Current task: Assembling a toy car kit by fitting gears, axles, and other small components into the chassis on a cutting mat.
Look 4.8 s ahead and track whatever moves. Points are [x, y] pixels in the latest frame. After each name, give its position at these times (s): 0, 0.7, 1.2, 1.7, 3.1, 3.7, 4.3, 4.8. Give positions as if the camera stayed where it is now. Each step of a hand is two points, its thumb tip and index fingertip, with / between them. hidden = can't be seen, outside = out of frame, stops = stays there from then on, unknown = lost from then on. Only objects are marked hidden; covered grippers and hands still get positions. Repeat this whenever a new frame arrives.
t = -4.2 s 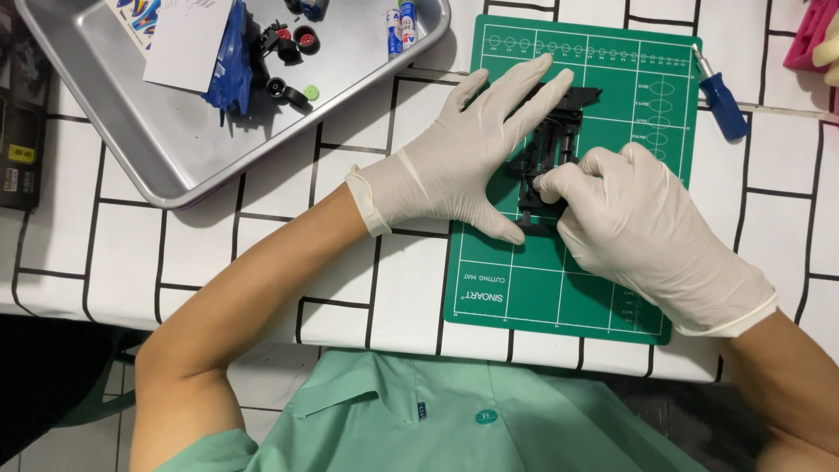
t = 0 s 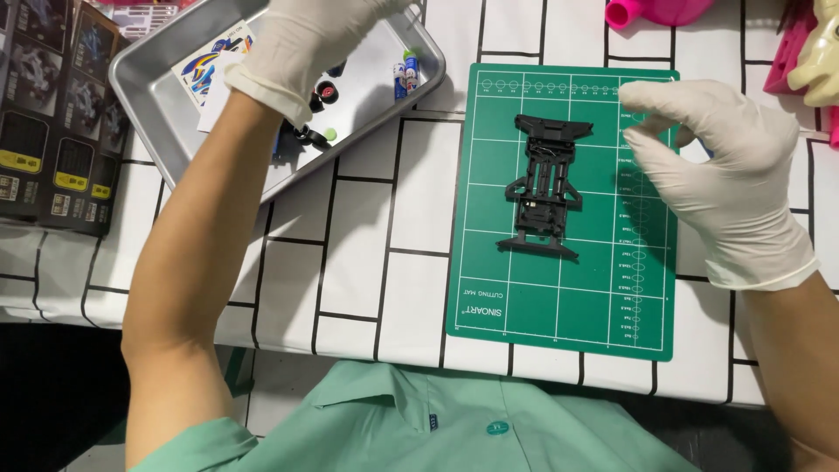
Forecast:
small metal contact piece: hidden [562, 150] [563, 162] [567, 178] [542, 201] hidden hidden hidden
left hand: [421, 11]/[430, 3] [550, 140]/[559, 139] [562, 153]/[569, 156] [535, 209]/[538, 137] [528, 262]/[541, 172] stops
right hand: [636, 117]/[629, 102] [575, 162]/[575, 153] [581, 163]/[559, 164] [573, 170]/[570, 171] [556, 182]/[557, 195] [558, 183]/[560, 203] [552, 184]/[557, 202] [543, 214]/[554, 188]

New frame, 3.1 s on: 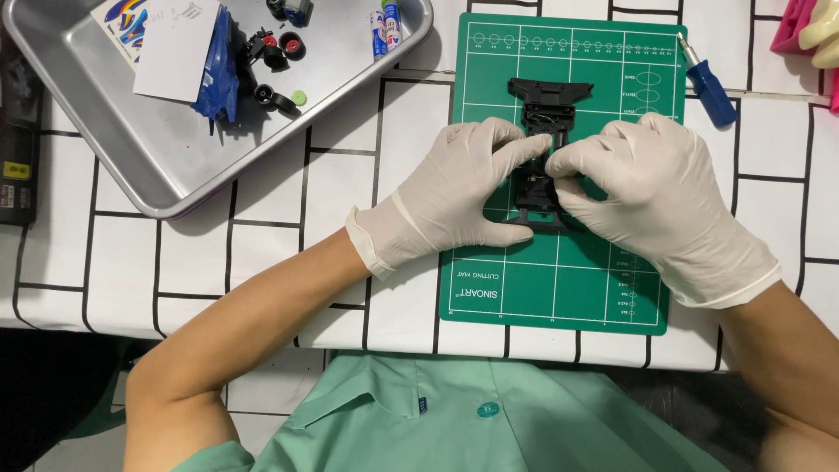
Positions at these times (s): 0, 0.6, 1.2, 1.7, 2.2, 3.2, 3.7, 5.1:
small metal contact piece: [548, 173] hidden hidden hidden hidden [541, 190] [540, 190] hidden
right hand: [563, 151]/[565, 167] [566, 153]/[568, 176] [560, 154]/[564, 174] [546, 187]/[560, 158] [554, 194]/[546, 167] [571, 176]/[561, 163] [577, 181]/[560, 169] [574, 189]/[546, 177]

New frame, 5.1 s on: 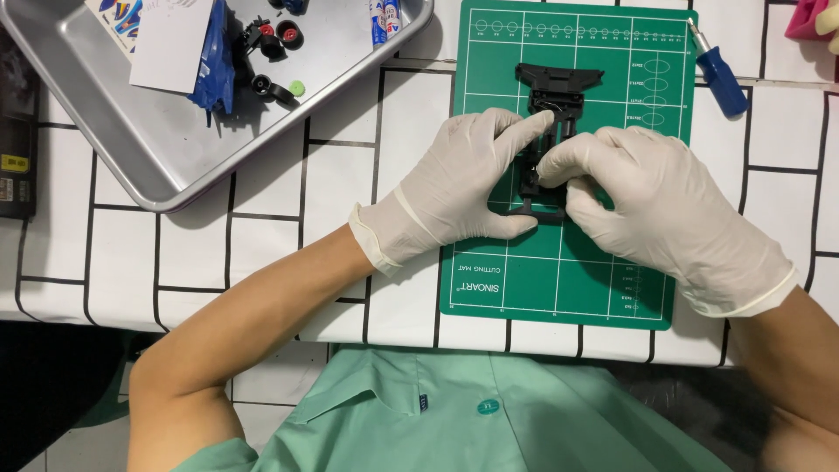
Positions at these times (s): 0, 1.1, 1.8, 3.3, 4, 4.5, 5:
right hand: [579, 180]/[551, 168] [574, 176]/[554, 162] [596, 163]/[550, 165] [596, 166]/[556, 164] [601, 168]/[557, 166] [648, 117]/[617, 71] [629, 100]/[615, 58]

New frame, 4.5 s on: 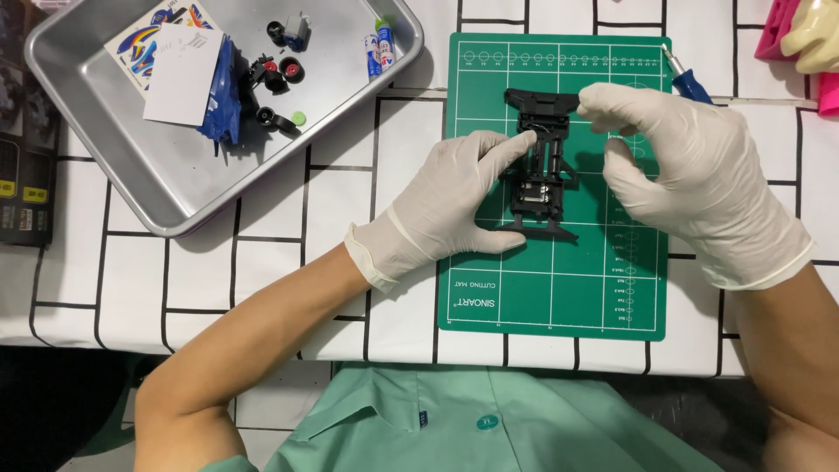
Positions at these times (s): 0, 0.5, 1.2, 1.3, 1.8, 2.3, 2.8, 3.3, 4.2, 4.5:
left hand: [522, 243]/[533, 136] [528, 252]/[526, 129] [486, 148]/[489, 89] [483, 145]/[488, 89] [474, 124]/[474, 87] [250, 52]/[276, 42] [251, 53]/[274, 43] [252, 46]/[271, 21] [579, 122]/[598, 72] [591, 121]/[606, 74]
right hand: [625, 137]/[593, 96] [609, 121]/[593, 83] [616, 98]/[603, 71] [613, 99]/[601, 72] [598, 93]/[596, 91] [617, 92]/[607, 82] [613, 90]/[602, 85] [611, 90]/[599, 85] [594, 125]/[617, 87] [593, 121]/[616, 86]

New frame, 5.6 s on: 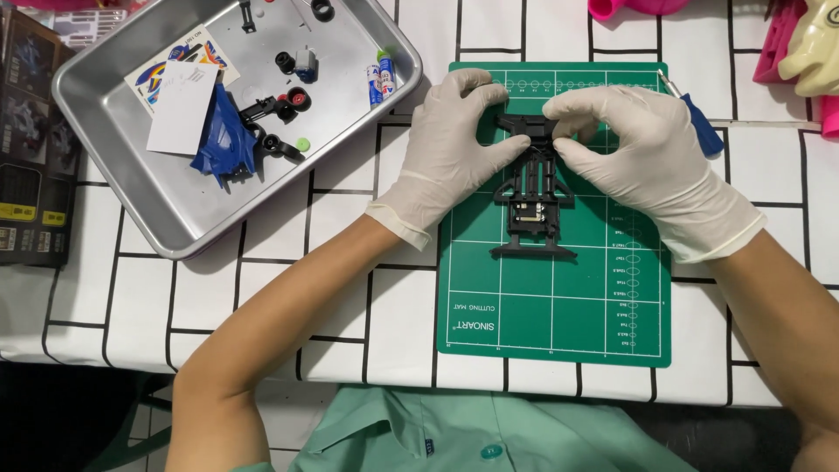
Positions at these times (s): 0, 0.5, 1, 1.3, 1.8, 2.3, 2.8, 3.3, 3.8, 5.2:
left hand: [525, 144]/[504, 96] [529, 144]/[507, 115] [534, 144]/[517, 112] [536, 147]/[521, 113] [548, 143]/[522, 121] [538, 145]/[521, 119] [532, 145]/[519, 115] [529, 145]/[517, 117] [525, 148]/[513, 122] [514, 109]/[501, 93]
right hand: [556, 131]/[552, 110] [566, 131]/[550, 112] [575, 118]/[566, 119] [570, 116]/[568, 124] [570, 117]/[565, 137] [550, 125]/[555, 139] [544, 125]/[553, 137] [543, 125]/[554, 145] [559, 113]/[555, 124] [570, 130]/[559, 118]

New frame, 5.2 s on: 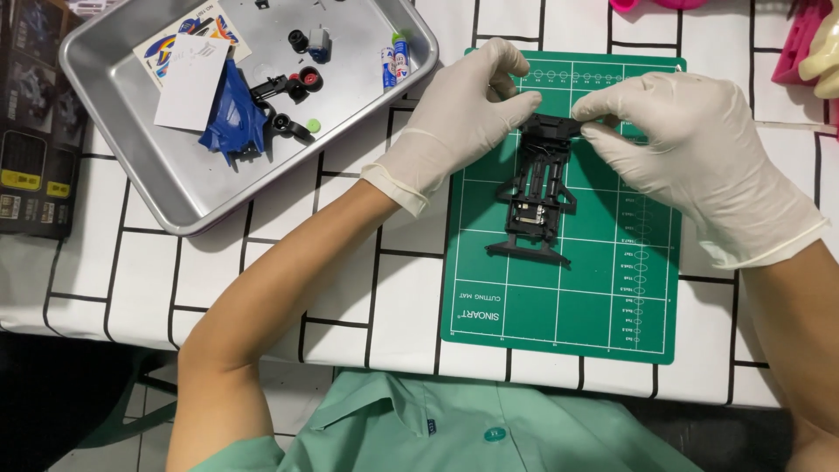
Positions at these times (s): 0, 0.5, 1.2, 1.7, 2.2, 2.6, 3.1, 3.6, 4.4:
black plastic cover piece: [270, 88] [273, 73] [276, 53] [427, 53] [559, 122] [566, 122] [570, 138] [556, 137] [559, 136]
left hand: [534, 99]/[521, 81] [314, 48]/[331, 49] [233, 51]/[282, 46] [400, 50]/[430, 53] [541, 124]/[553, 102] [550, 126]/[562, 106] [557, 144]/[574, 129] [533, 128]/[540, 117] [353, 69]/[392, 73]
right hand: [590, 122]/[580, 109] [607, 108]/[601, 101] [619, 111]/[612, 108] [610, 121]/[602, 111] [574, 168]/[578, 137] [569, 160]/[579, 127] [571, 154]/[576, 133] [572, 151]/[572, 137] [582, 145]/[581, 134]

